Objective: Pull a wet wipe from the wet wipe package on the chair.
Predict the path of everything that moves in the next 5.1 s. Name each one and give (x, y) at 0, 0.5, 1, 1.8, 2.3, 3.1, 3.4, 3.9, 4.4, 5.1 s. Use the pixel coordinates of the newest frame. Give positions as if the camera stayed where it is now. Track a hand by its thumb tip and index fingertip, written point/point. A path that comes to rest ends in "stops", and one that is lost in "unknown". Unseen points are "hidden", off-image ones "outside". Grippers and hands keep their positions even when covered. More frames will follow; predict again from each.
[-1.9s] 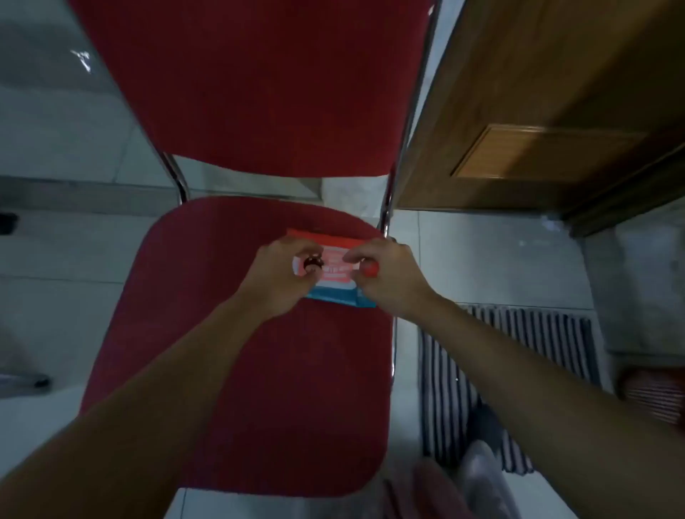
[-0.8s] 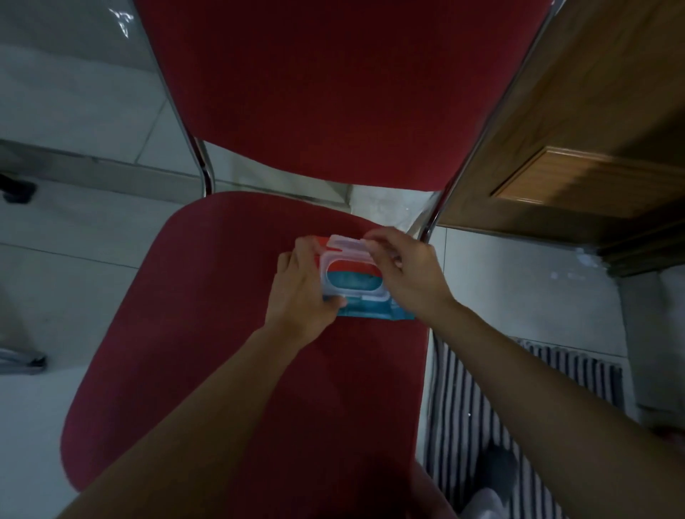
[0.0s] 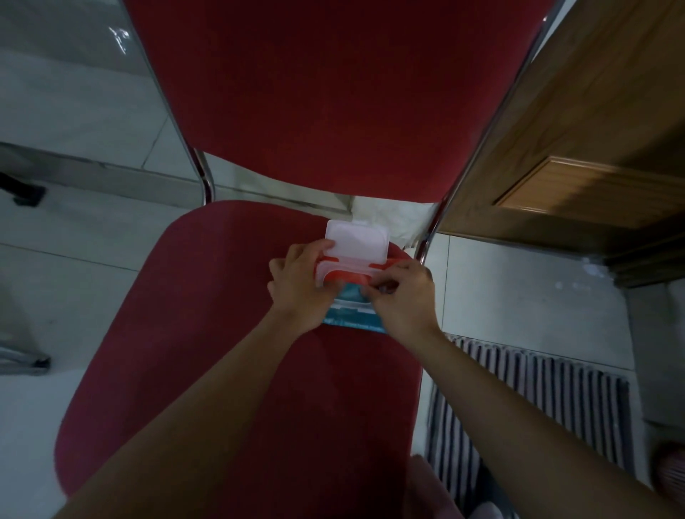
white wet wipe: hidden hidden hidden hidden hidden (355, 278) (347, 285) (371, 244) (395, 280) (409, 291)
left hand: (344, 275)/(334, 237) (367, 291)/(351, 276) (326, 278)/(322, 251) (331, 291)/(336, 266) (333, 289)/(336, 266) (332, 291)/(335, 267) (331, 291)/(335, 266) (330, 293)/(336, 269) (332, 290)/(320, 245) (373, 352)/(371, 286)
right hand: (366, 289)/(368, 282) (360, 276)/(355, 286) (364, 287)/(359, 274) (355, 282)/(352, 279) (343, 281)/(341, 272) (370, 265)/(369, 264) (339, 298)/(341, 269) (386, 237)/(378, 232) (412, 262)/(398, 255) (420, 270)/(407, 265)

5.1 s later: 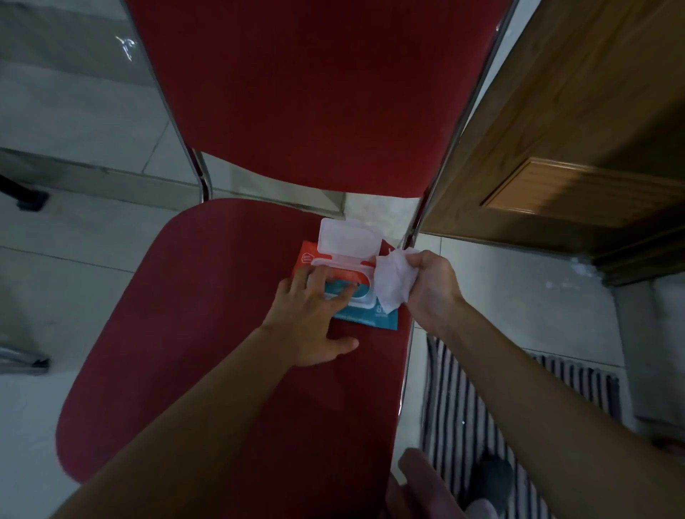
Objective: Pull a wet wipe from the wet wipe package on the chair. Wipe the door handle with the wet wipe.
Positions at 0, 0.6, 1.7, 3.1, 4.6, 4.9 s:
red and teal wet wipe package: (347, 285) (350, 283) outside hidden hidden hidden
white wet wipe: (393, 280) (392, 310) hidden hidden hidden hidden
left hand: (358, 338)/(357, 277) (327, 288)/(313, 252) outside unknown
right hand: (403, 261)/(390, 256) (397, 285)/(378, 288) unknown

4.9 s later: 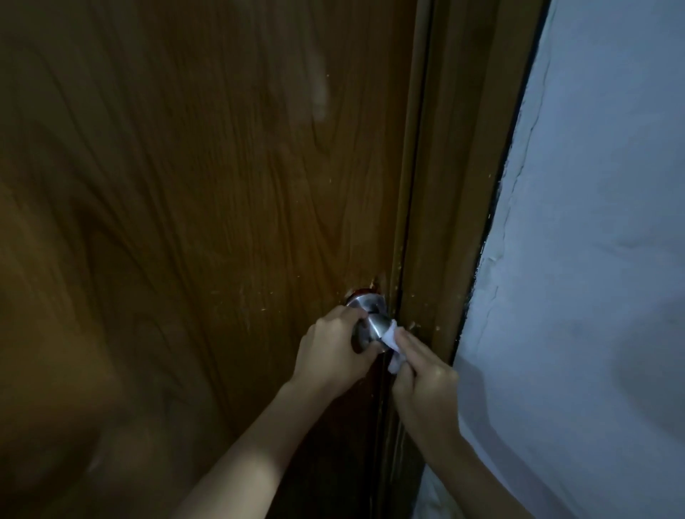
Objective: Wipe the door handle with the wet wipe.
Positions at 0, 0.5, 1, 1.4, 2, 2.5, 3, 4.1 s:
white wet wipe: (393, 342) (388, 331) (366, 321) (371, 320) (377, 367) (376, 369) (378, 364) (369, 377)
left hand: (382, 339)/(373, 307) (381, 338)/(374, 306) (379, 336)/(373, 304) (380, 334)/(371, 304) (380, 339)/(370, 304) (380, 339)/(370, 303) (380, 338)/(371, 305) (381, 375)/(370, 348)
right hand: (406, 349)/(400, 322) (397, 346)/(399, 312) (373, 346)/(368, 308) (370, 338)/(372, 309) (378, 350)/(369, 346) (371, 357)/(364, 337) (382, 345)/(373, 322) (371, 380)/(360, 361)

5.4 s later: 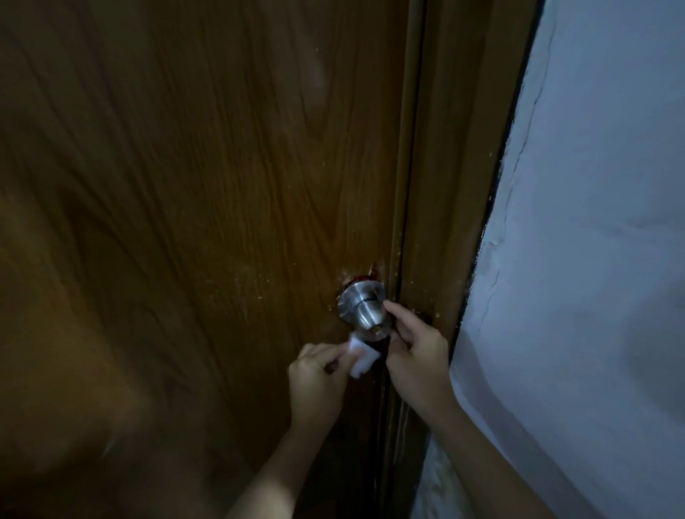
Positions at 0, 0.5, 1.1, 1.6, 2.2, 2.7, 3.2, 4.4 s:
white wet wipe: (363, 355) (372, 321) (393, 338) (397, 333) (363, 277) (364, 280) (356, 286) (381, 285)
left hand: (356, 353)/(352, 343) (373, 325)/(357, 305) (396, 349)/(415, 347) (375, 331)/(378, 303) (379, 321)/(354, 267) (379, 323)/(351, 270) (376, 322)/(351, 272) (366, 309)/(350, 266)
right hand: (390, 338)/(383, 299) (386, 329)/(385, 298) (393, 333)/(385, 298) (400, 315)/(398, 301) (364, 289)/(361, 277) (367, 289)/(362, 284) (361, 290)/(356, 284) (357, 309)/(363, 278)

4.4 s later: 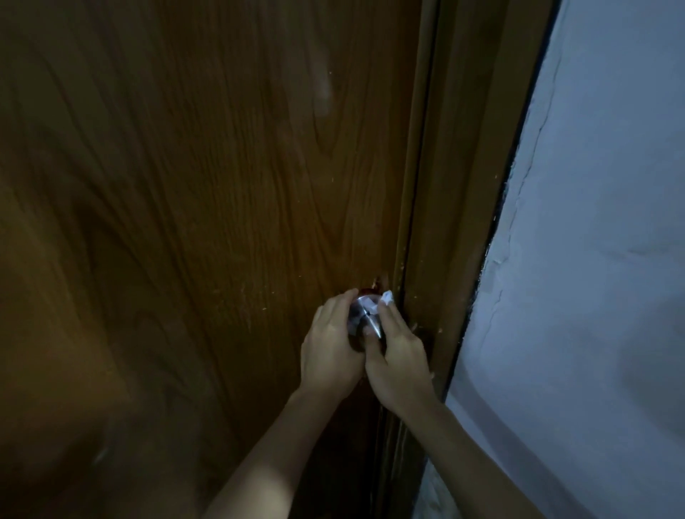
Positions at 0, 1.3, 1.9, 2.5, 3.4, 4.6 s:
white wet wipe: (386, 299) (385, 313) (350, 312) (359, 307) (348, 326) (350, 335)
left hand: (371, 322)/(356, 278) (372, 329)/(358, 280) (355, 337)/(345, 282) (355, 304)/(354, 299) (346, 317)/(345, 315) (377, 323)/(362, 284)
right hand: (363, 322)/(369, 291) (354, 328)/(368, 309) (357, 316)/(352, 305) (374, 323)/(373, 308) (374, 324)/(373, 311) (384, 337)/(377, 332)

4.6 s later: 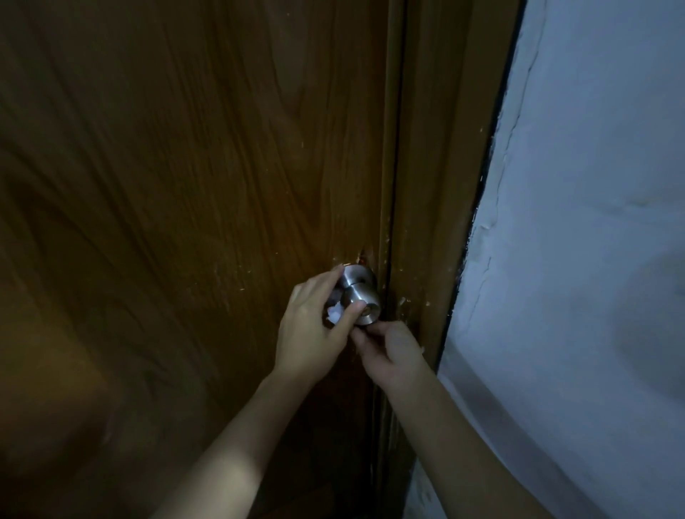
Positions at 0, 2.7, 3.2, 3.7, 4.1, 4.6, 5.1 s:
white wet wipe: (335, 314) hidden hidden (352, 274) (328, 330) (354, 287) (348, 328)
left hand: (360, 300)/(343, 260) (359, 317)/(360, 280) unknown

